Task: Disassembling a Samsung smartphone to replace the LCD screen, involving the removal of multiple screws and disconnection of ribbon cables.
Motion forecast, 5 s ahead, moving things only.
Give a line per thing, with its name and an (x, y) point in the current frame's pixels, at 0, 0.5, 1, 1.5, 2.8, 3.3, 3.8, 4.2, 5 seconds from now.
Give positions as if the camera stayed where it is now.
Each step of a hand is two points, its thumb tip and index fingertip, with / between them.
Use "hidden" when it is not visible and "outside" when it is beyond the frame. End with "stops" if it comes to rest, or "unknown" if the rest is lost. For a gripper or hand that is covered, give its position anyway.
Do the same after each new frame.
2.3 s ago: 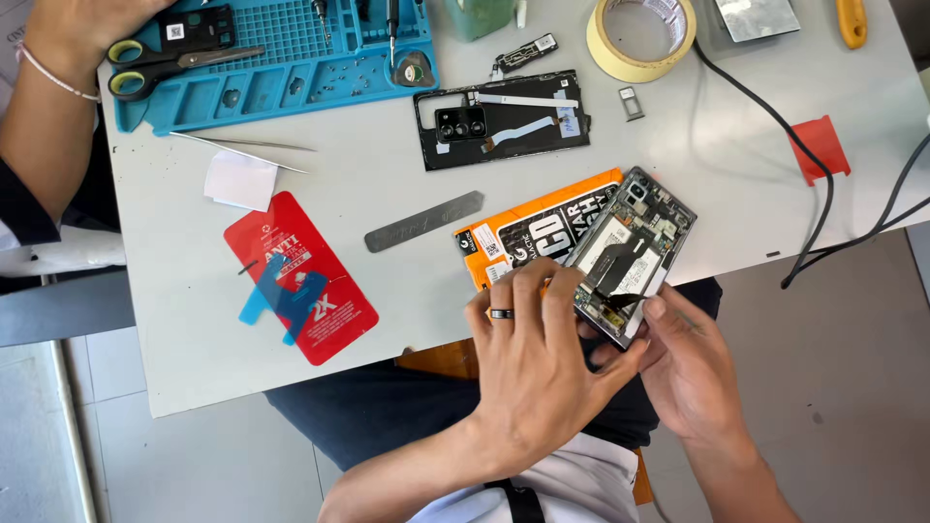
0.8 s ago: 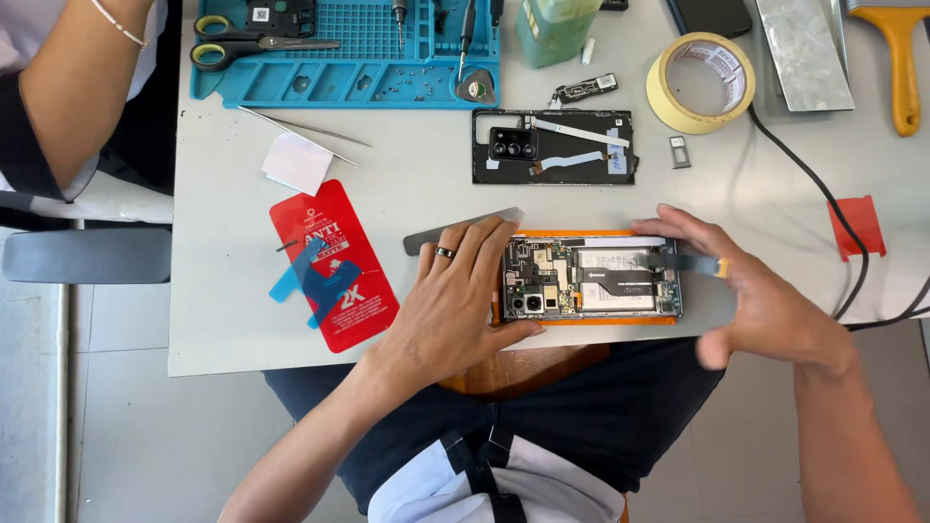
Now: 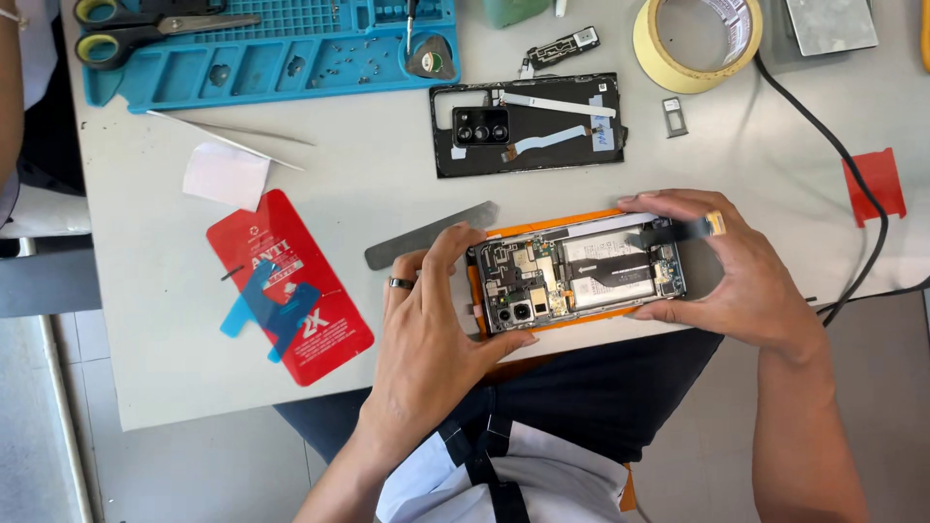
orange LCD box: (570, 275) (569, 267) (560, 270) (555, 276) (558, 279) (564, 278) (554, 282) stops
right hand: (629, 312)/(643, 200) (657, 313)/(649, 204) (584, 276)/(548, 243) (567, 272)/(549, 254) (721, 284)/(697, 267) (692, 299)/(705, 273) (544, 249)/(538, 244) (543, 253)/(540, 248) (540, 240)/(547, 242)

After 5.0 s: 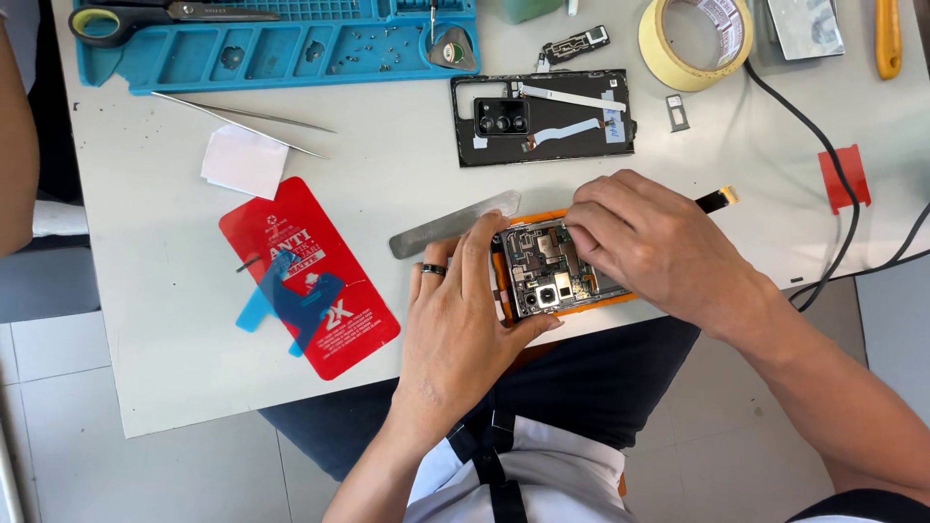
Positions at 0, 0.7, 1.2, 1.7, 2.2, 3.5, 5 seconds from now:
narrow white strip: hidden hidden hidden hidden hidden (650, 206) (751, 169)
right hand: (571, 220)/(579, 221) (600, 214)/(568, 219) (591, 209)/(561, 223) (596, 198)/(558, 221) (596, 205)/(567, 220) (673, 172)/(670, 207) (740, 131)/(755, 131)

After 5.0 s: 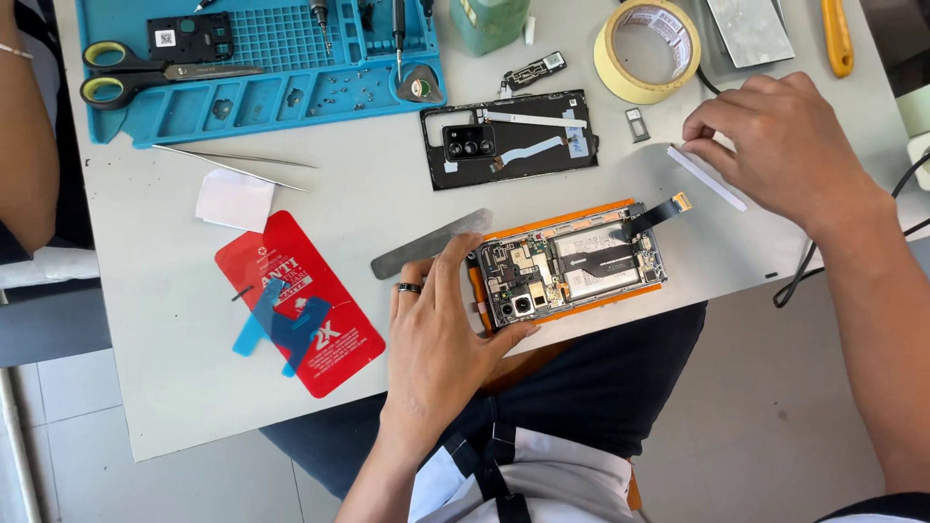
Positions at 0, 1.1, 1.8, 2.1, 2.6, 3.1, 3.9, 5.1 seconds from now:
white flat ribbon cable: (536, 119) (529, 110) (591, 199) (573, 226) (574, 227) (580, 228) (587, 224) (588, 224)
left hand: (537, 324)/(472, 240) (532, 329)/(471, 245) (530, 325)/(470, 243) (534, 325)/(469, 245) (534, 320)/(526, 236) (535, 328)/(533, 235) stops
right hand: (688, 144)/(701, 143) (548, 99)/(552, 110) (673, 195)/(641, 190) (616, 202)/(609, 217) (599, 218)/(595, 222) (612, 214)/(596, 221) (629, 212)/(616, 197) (630, 205)/(617, 204)

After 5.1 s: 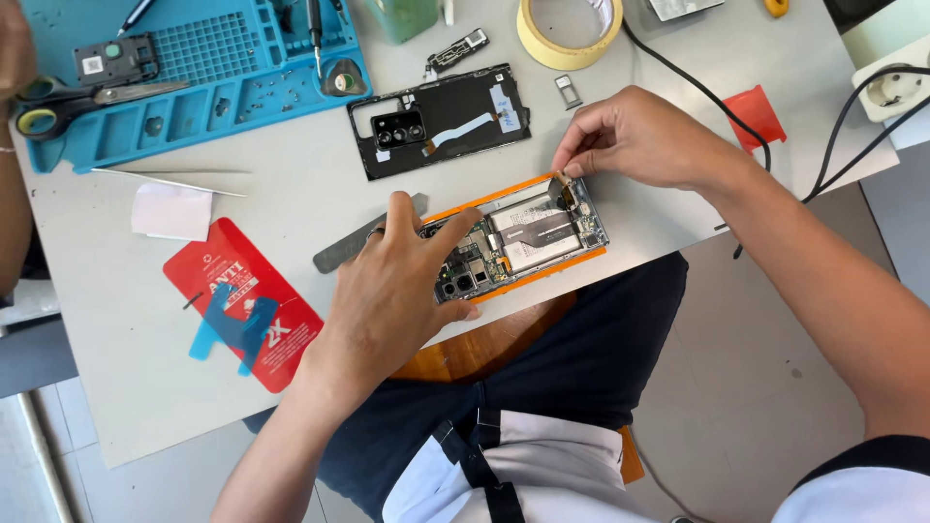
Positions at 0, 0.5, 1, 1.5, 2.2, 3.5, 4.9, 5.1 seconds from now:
white flat ribbon cable: (519, 196) (510, 201) (501, 207) (506, 204) stops
left hand: (478, 312)/(471, 214) (476, 321)/(457, 214) (476, 320)/(454, 215) (475, 317)/(452, 215) (481, 318)/(455, 212) (473, 309)/(463, 228) (473, 310)/(465, 236) (475, 310)/(464, 237)
right hand: (567, 172)/(555, 172) (584, 104)/(566, 103) (513, 217)/(468, 226) (468, 225)/(491, 237) (554, 247)/(506, 242) (525, 251)/(494, 241) (534, 238)/(488, 240) (533, 237)/(487, 243)

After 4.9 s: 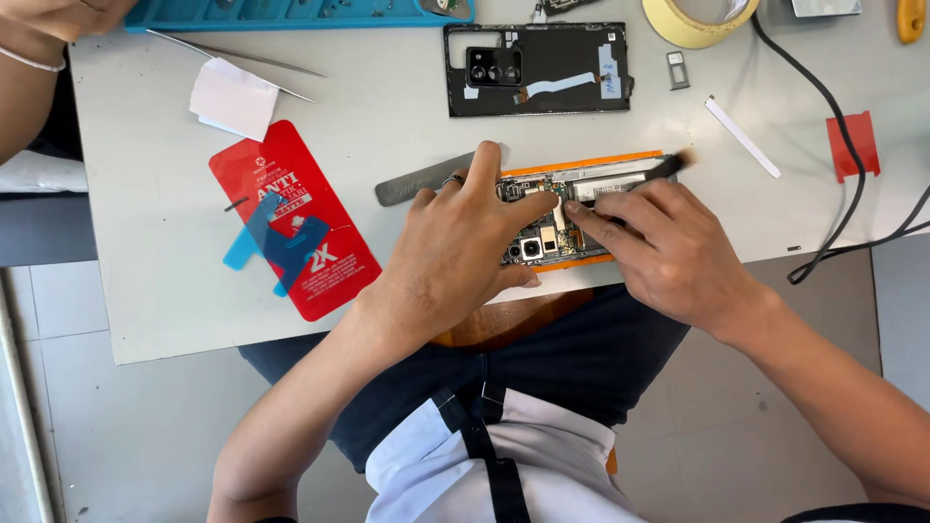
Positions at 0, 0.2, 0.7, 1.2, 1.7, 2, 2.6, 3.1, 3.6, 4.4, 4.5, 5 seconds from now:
right hand: (622, 213)/(572, 204) (620, 211)/(569, 207) (591, 212)/(579, 220) (632, 214)/(577, 201) (580, 234)/(571, 214) (606, 213)/(575, 206) (591, 230)/(574, 213) (623, 205)/(574, 205) (592, 204)/(577, 219) (642, 209)/(595, 186) (627, 214)/(581, 190) (622, 210)/(569, 185)

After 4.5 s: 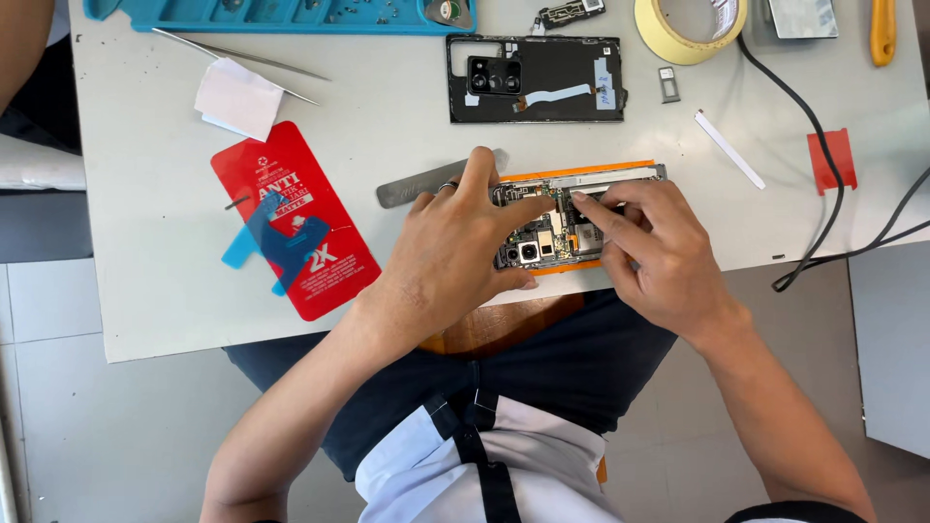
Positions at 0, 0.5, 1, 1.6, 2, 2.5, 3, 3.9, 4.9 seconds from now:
left hand: (532, 277)/(547, 195) (533, 278)/(547, 192) (532, 278)/(545, 193) (532, 280)/(557, 184) (533, 275)/(555, 187) (533, 276)/(552, 188) (531, 283)/(531, 179) (540, 283)/(505, 184) (536, 283)/(498, 198)
right hand: (621, 221)/(578, 196) (616, 217)/(566, 191) (623, 216)/(577, 194) (609, 214)/(575, 195) (612, 216)/(576, 195) (603, 224)/(571, 197) (585, 216)/(577, 216) (606, 215)/(542, 206) (548, 188)/(548, 165)

